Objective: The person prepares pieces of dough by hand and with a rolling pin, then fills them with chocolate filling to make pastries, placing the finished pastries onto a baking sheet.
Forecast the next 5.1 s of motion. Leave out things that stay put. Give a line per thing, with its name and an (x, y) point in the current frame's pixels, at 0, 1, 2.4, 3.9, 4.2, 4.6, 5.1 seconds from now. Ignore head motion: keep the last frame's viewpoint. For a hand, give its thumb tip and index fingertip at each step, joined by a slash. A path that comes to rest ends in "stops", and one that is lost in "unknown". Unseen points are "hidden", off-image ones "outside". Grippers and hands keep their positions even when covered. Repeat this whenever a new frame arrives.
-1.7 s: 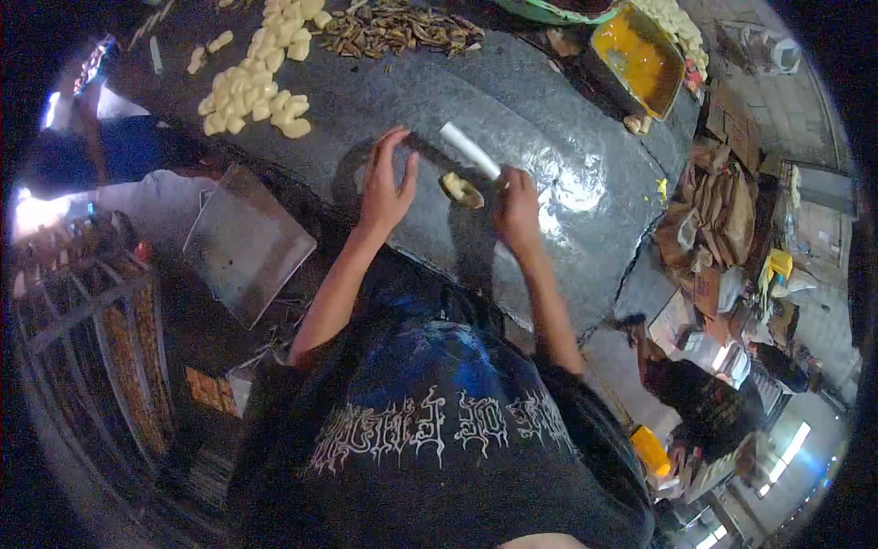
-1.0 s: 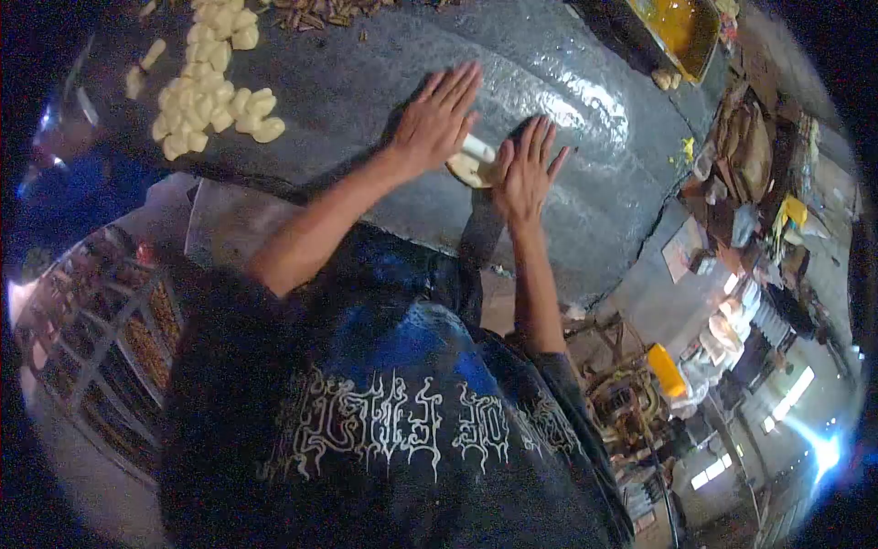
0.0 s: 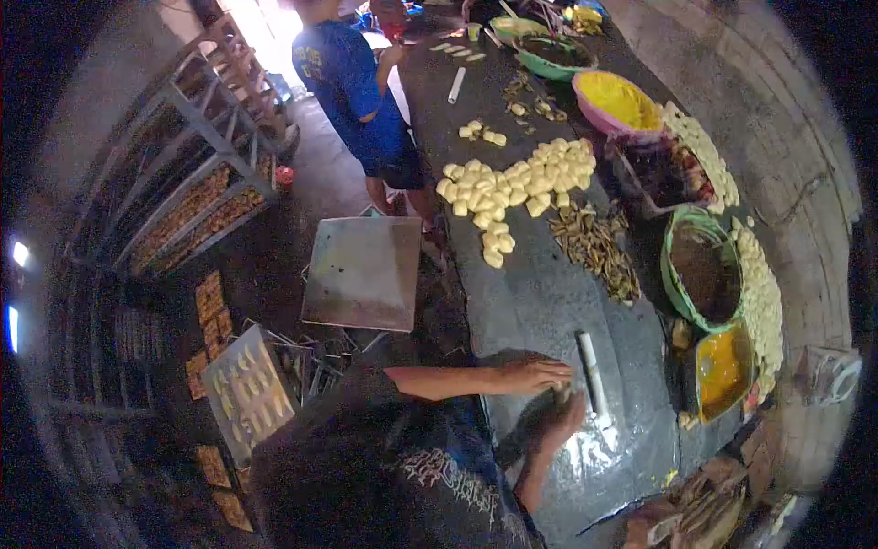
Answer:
piece of pale dough: (562, 393) (567, 371) (572, 481) stops
piece of pale dough: hidden hidden (545, 355) (573, 318) (537, 348) (584, 436) (599, 423)
left hand: (556, 388)/(566, 382) (553, 276)/(562, 274) (534, 344)/(552, 340) (556, 298)/(554, 300) (547, 279)/(547, 285) (582, 351)/(591, 309) (584, 413)/(585, 408)
right hand: (558, 403)/(575, 391) (567, 377)/(560, 384) (545, 419)/(556, 408) (573, 327)/(579, 321) (532, 358)/(549, 347) (575, 442)/(599, 431) (555, 387)/(560, 382)

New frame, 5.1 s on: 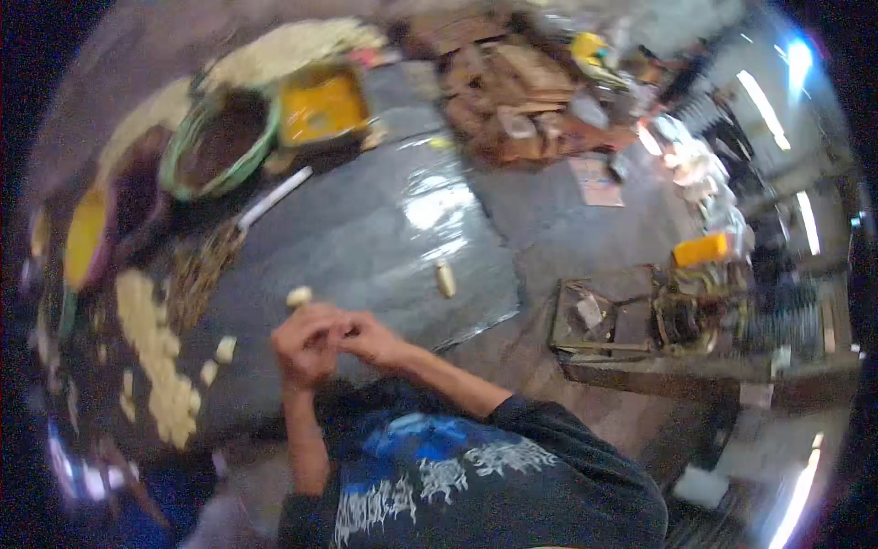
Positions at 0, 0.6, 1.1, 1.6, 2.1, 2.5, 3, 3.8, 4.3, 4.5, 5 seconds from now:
piece of pale dough: (360, 285) (340, 263) (252, 313) (311, 351) (271, 276) (202, 126) (230, 167) (257, 278) (253, 344) (215, 344) (161, 327)
piece of pale dough: (299, 296) (318, 294) (240, 311) stops
left hand: (343, 324)/(338, 321) (316, 307)/(308, 284) (224, 326)/(187, 294) (334, 349)/(330, 342) (243, 335)/(214, 319) (205, 319)/(201, 309) (194, 302)/(195, 295) (247, 300)/(267, 290) (238, 364)/(239, 348) (214, 373)/(209, 353) (156, 342)/(157, 326)
right hand: (327, 347)/(323, 339) (364, 265)/(345, 257) (259, 318)/(255, 291) (356, 329)/(324, 317) (276, 279)/(275, 283) (208, 136)/(214, 131) (235, 167)/(236, 167) (298, 256)/(256, 287) (293, 370)/(271, 340) (253, 364)/(239, 344) (200, 261)/(199, 255)

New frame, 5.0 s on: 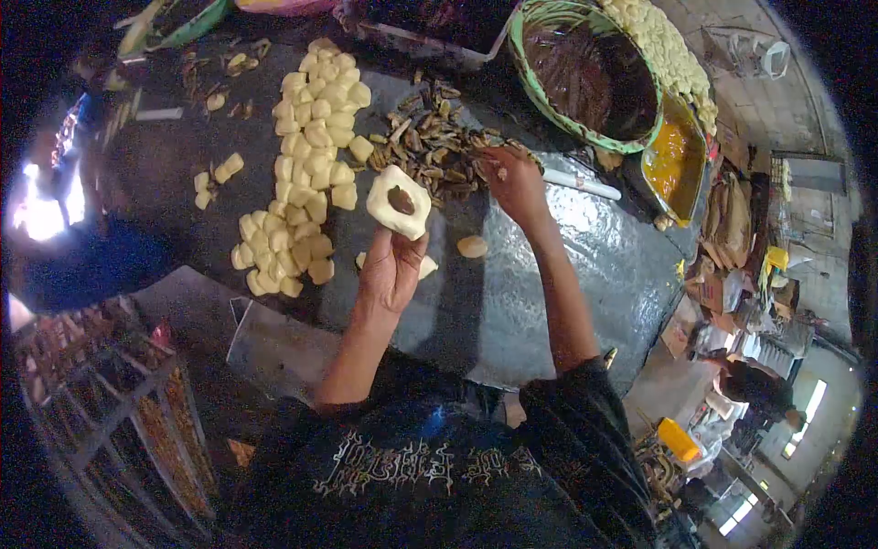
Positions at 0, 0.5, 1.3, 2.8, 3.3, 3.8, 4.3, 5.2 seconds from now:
white rolling pin: (579, 184) (579, 184) (579, 184) (579, 184) (576, 188) (533, 325) (531, 292) (564, 205)
piece of pale dough: (399, 202) (408, 178) (575, 422) (527, 320) (523, 317) (523, 317) (523, 317) (527, 305)
left hand: (378, 213)/(391, 191) (386, 183)/(402, 162) (536, 440)/(565, 375) (520, 313)/(522, 299) (504, 295)/(505, 285) (518, 326)/(522, 300) (535, 267)/(540, 236) (518, 328)/(527, 307)
right hand: (486, 164)/(485, 153) (483, 163)/(491, 151) (582, 448)/(601, 460) (545, 318)/(566, 304) (594, 212)/(593, 191) (542, 341)/(542, 320) (554, 279)/(574, 255) (540, 320)/(553, 299)

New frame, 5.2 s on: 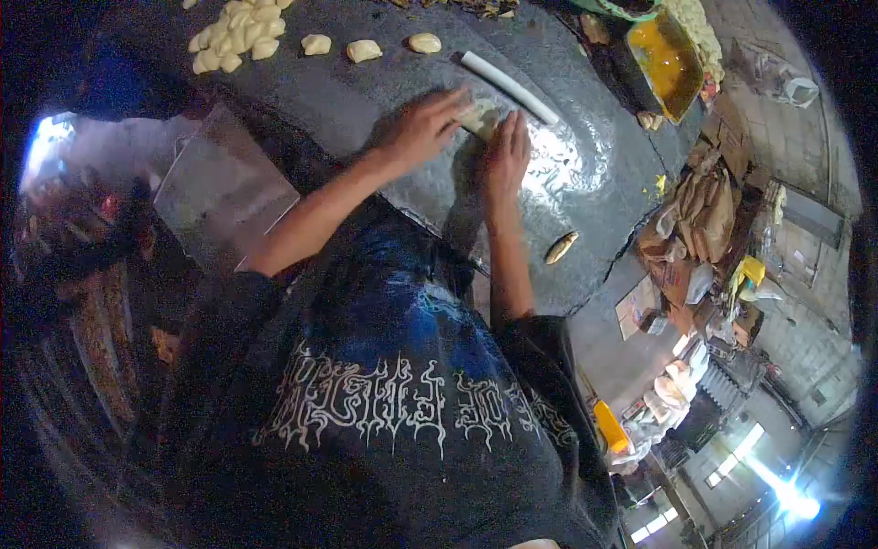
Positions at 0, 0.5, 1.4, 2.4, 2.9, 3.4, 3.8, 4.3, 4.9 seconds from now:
piece of pale dough: (476, 121) (498, 94) (604, 268) (573, 262) stops
piece of pale dough: (364, 51) (364, 51) (364, 51) (360, 38) (466, 80) (533, 210) (609, 48) outside outside
left hand: (458, 132)/(474, 106) (498, 75)/(505, 41) (435, 154)/(439, 125) (329, 39)/(329, 27) (427, 39)/(422, 12) (556, 240)/(586, 205) (459, 43)/(461, 14) outside outside
right hand: (488, 141)/(507, 112) (505, 93)/(543, 78) (593, 274)/(599, 279) (366, 38)/(358, 29) (465, 81)/(468, 71) (597, 212)/(551, 173) (623, 48)/(603, 42) outside outside

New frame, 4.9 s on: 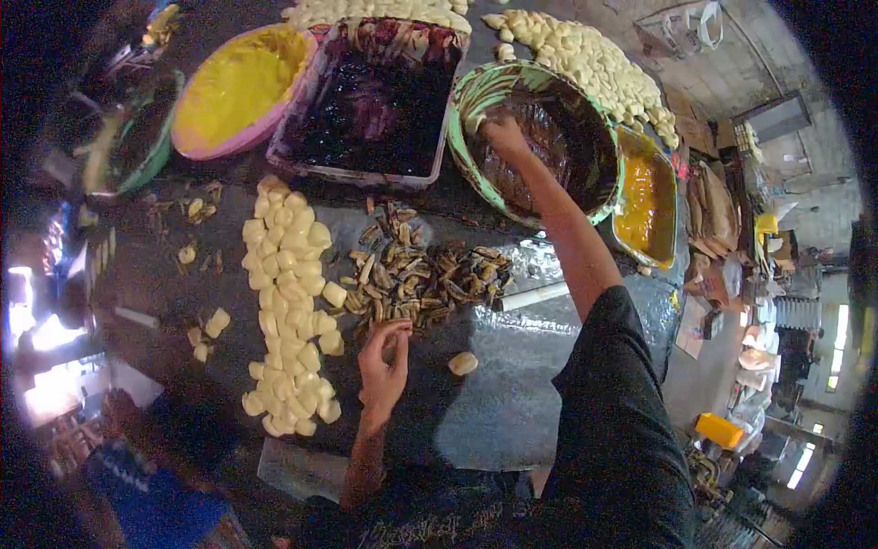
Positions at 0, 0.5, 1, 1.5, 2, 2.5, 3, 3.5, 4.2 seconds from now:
piece of pale dough: (477, 124) (615, 265) (577, 473) (438, 492) (335, 393) (355, 387) (395, 505) outside outside
brown banana slice: hidden hidden hidden hidden hidden hidden (431, 274) outside hidden
left hand: (404, 334)/(407, 325) (517, 399)/(515, 374) (540, 465)/(556, 455) (420, 497)/(416, 466) (316, 409)/(320, 371) (332, 416)/(339, 363) (374, 519)/(372, 485) outside/(551, 523) outside
right hand: (481, 125)/(479, 124) (661, 247)/(616, 249) (572, 486)/(577, 462) (538, 425)/(517, 416) (435, 270)/(437, 259) (429, 280)/(428, 262) (432, 291)/(438, 265) outside outside

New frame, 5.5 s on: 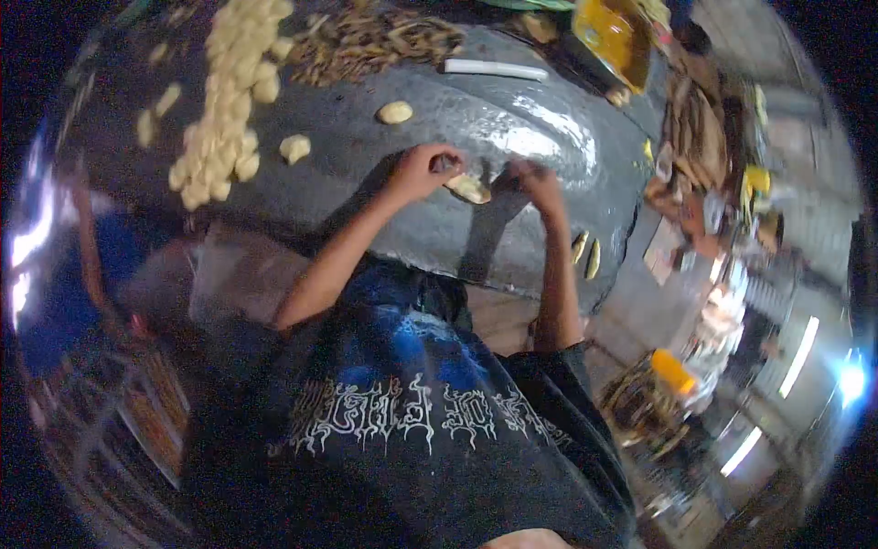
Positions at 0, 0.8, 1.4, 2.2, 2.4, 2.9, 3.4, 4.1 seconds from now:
white rolling pin: (495, 69) (474, 189) (466, 173) (508, 62) stops
piece of pale dough: (468, 188) (468, 188) (468, 188) (469, 186) (476, 185) (473, 167) (470, 151) (678, 240)
left hand: (459, 174)/(458, 164) (466, 191)/(464, 157) (463, 151)/(467, 119) (461, 198)/(464, 183) (462, 190)/(467, 167) (493, 151)/(471, 104) (447, 150)/(453, 127) (480, 195)/(482, 174)
right hand: (505, 167)/(513, 164) (489, 204)/(480, 179) (486, 158)/(504, 131) (479, 198)/(480, 185) (489, 191)/(499, 167) (487, 147)/(512, 127) (490, 176)/(490, 169) (661, 244)/(671, 245)

